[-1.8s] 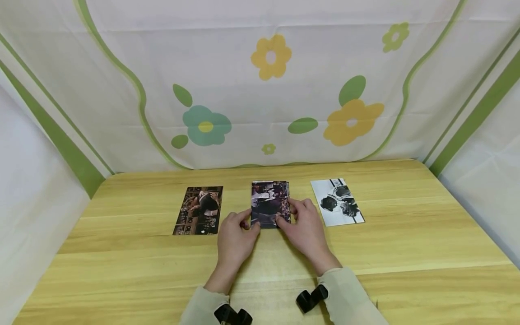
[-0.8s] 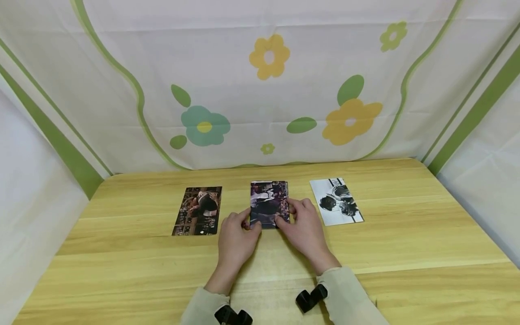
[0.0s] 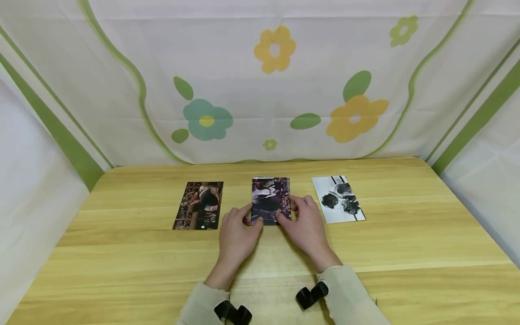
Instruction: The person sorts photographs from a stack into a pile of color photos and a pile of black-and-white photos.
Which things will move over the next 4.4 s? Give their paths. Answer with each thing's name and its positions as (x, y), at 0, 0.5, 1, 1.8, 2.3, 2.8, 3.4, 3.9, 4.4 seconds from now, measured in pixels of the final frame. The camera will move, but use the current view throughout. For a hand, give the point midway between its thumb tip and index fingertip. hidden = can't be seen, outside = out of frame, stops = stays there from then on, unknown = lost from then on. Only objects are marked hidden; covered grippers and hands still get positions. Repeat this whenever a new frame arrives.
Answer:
dark purple color photo: (271, 200) (271, 201) (271, 200) (271, 198) (271, 196) (269, 194) (267, 187) (265, 189) (262, 191)
left hand: (256, 213) (255, 212) (255, 213) (255, 212) (255, 213) (252, 208) (246, 200) (245, 201) (241, 202)
right hand: (283, 206) (283, 206) (284, 206) (284, 204) (285, 203) (286, 198) (285, 193) (284, 194) (279, 196)

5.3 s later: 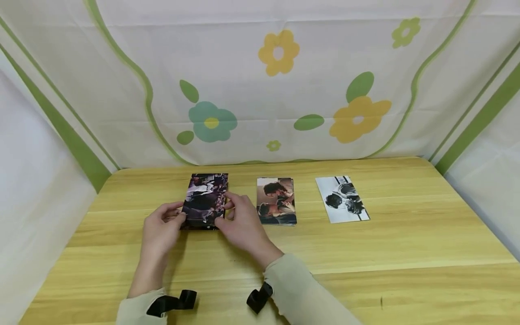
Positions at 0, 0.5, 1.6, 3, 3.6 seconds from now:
left hand: (182, 210) (181, 213) (182, 216) (184, 215) (218, 212)
right hand: (221, 207) (219, 211) (217, 216) (217, 218) (242, 214)

